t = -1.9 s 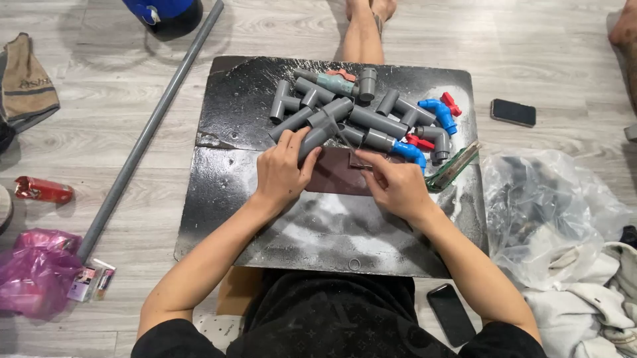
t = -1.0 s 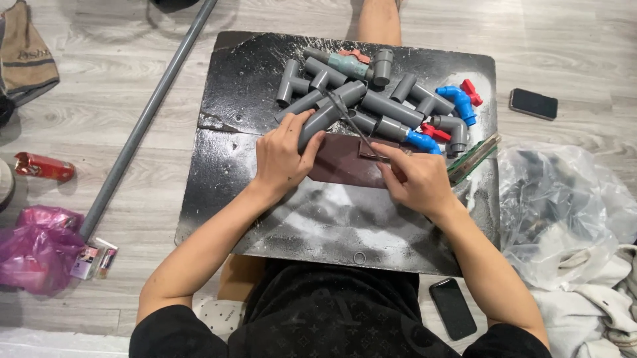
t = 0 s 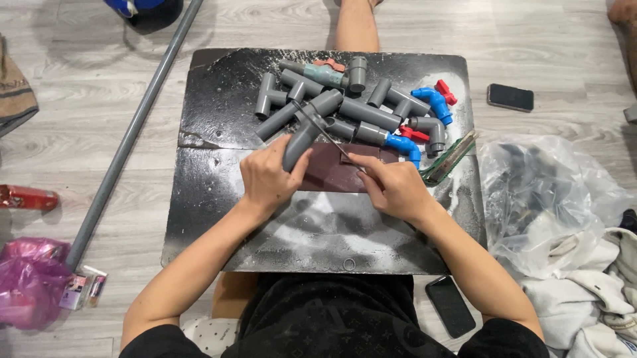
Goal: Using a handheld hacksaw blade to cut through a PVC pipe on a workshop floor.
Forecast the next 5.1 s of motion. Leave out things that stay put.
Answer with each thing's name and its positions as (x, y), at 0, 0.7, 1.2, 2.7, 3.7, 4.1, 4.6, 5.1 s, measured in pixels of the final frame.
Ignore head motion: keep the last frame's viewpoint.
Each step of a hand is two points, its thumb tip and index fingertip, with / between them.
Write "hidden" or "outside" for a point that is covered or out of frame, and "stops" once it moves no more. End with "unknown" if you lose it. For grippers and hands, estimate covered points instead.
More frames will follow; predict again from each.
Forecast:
short gray PVC pipe: (300, 144) (316, 148) (291, 139) (294, 137) (303, 147) (300, 142) (297, 143) (302, 146)

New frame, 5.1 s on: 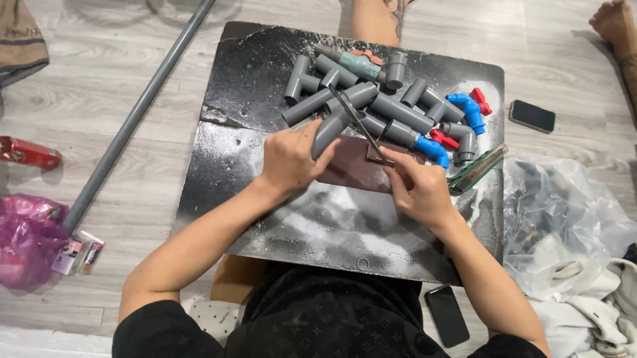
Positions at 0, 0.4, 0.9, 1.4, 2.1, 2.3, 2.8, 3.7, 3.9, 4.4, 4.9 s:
short gray PVC pipe: (328, 131) (325, 128) (332, 131) (330, 129) (331, 134) (350, 147) (351, 152) (339, 134) (343, 141) (348, 142) (338, 131)
left hand: (335, 141)/(319, 121) (332, 137)/(316, 116) (338, 144)/(324, 122) (333, 142)/(319, 121) (340, 145)/(322, 123) (349, 158)/(336, 137) (348, 162)/(335, 140) (349, 146)/(331, 126) (347, 153)/(332, 135) (351, 153)/(336, 135) (345, 143)/(326, 128)

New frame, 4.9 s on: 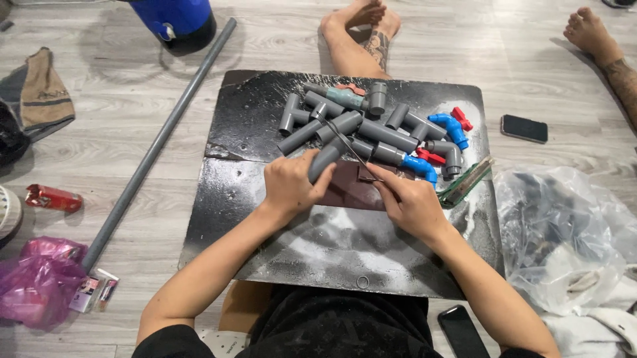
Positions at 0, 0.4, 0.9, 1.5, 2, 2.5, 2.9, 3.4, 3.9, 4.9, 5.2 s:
short gray PVC pipe: (326, 156) (320, 156) (327, 161) (334, 170) (334, 170) (321, 157) (332, 168) (339, 175) (337, 172) (319, 156) (330, 164)
left hand: (333, 167)/(316, 155) (328, 163)/(311, 151) (333, 170)/(319, 153) (341, 179)/(326, 161) (342, 177)/(329, 160) (329, 166)/(315, 149) (341, 178)/(329, 161) (343, 184)/(332, 166) (341, 181)/(330, 162) (325, 164)/(311, 145) (335, 173)/(324, 152)

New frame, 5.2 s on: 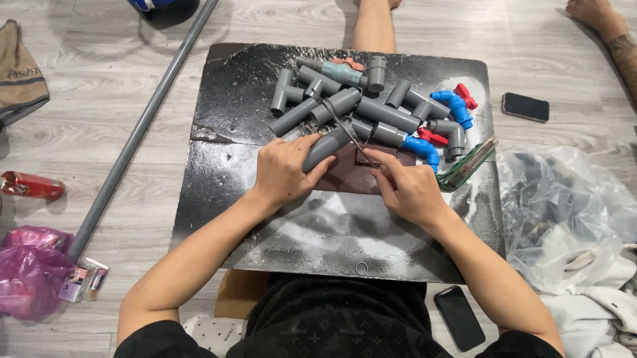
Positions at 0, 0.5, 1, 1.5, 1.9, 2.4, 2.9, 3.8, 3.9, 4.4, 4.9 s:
short gray PVC pipe: (324, 147) (321, 143) (321, 144) (327, 151) (331, 151) (330, 150) (330, 152) (328, 155) (319, 148) (331, 159) (318, 140)

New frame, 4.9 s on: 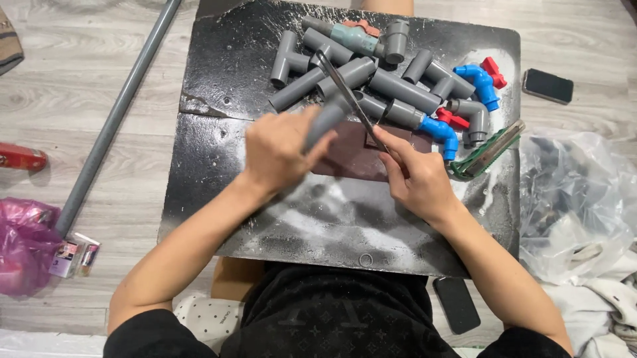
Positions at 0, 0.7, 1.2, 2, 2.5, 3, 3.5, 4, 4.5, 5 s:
short gray PVC pipe: (325, 119) (344, 141) (324, 120) (336, 134) (335, 136) (334, 140) (330, 125) (332, 132) stops
left hand: (333, 136)/(317, 110) (343, 153)/(330, 128) (329, 132)/(314, 107) (340, 144)/(329, 124) (337, 145)/(328, 124) (341, 146)/(331, 124) (339, 135)/(325, 111) stops

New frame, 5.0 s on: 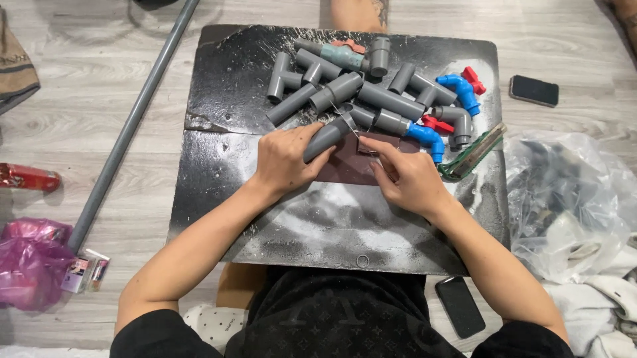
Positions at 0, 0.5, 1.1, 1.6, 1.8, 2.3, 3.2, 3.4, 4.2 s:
short gray PVC pipe: (325, 138) (318, 130) (333, 146) (335, 146) (333, 145) (332, 144) (316, 131) stops
left hand: (331, 146)/(320, 125) (321, 142)/(310, 120) (335, 154)/(326, 132) (338, 153)/(328, 133) (336, 153)/(327, 130) (334, 151)/(326, 128) (322, 139)/(305, 127) stops

